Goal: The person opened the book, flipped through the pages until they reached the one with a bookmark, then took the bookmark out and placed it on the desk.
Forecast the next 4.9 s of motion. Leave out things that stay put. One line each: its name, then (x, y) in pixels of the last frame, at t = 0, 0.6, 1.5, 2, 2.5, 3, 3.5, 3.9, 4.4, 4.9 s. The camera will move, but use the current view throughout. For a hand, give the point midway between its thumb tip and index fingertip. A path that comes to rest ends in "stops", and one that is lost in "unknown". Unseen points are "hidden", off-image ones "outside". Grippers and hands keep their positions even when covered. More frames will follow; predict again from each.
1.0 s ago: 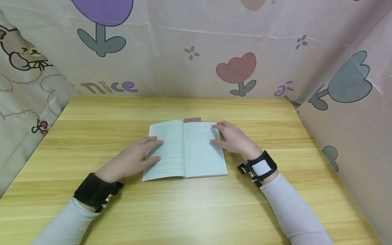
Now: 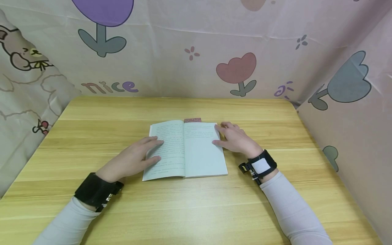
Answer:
right hand: (211, 134) (210, 134) (210, 135) (209, 136) (208, 130) (206, 128) (209, 127) (210, 123) (213, 130) (215, 143)

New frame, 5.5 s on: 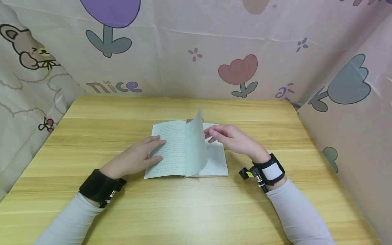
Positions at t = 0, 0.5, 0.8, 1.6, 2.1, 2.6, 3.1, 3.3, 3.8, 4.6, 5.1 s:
left hand: (158, 150) (158, 151) (158, 151) (155, 144) (153, 139) (155, 145) (157, 149) (159, 151) unknown
right hand: (203, 135) (189, 142) (183, 146) (173, 158) (177, 157) (176, 158) (175, 158) (177, 156) (200, 135) (208, 126) (208, 125)

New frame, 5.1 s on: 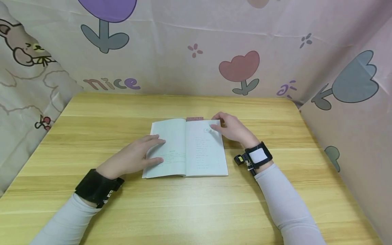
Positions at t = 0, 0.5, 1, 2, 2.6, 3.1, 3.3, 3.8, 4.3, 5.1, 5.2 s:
red bookmark with patterned ends: (195, 119) (195, 119) (195, 119) (195, 119) (195, 119) (195, 119) (195, 119) (195, 119) (197, 142) stops
left hand: (158, 152) (158, 152) (158, 152) (152, 148) (146, 138) (147, 141) (147, 139) (149, 145) stops
right hand: (208, 123) (207, 122) (189, 133) (174, 155) (174, 159) (173, 160) (174, 160) (180, 146) (201, 134) (196, 137) (197, 137)

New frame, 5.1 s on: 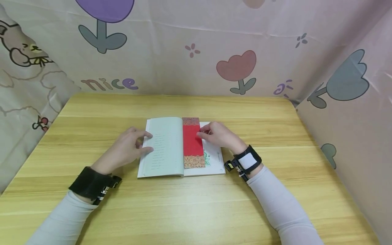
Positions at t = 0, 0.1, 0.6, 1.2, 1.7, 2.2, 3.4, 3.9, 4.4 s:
red bookmark with patterned ends: (193, 142) (193, 142) (193, 142) (191, 141) (192, 140) (199, 137) (229, 131) (236, 134) (235, 136)
right hand: (194, 136) (195, 136) (195, 124) (192, 127) (194, 131) (201, 128) (232, 122) (238, 126) (238, 129)

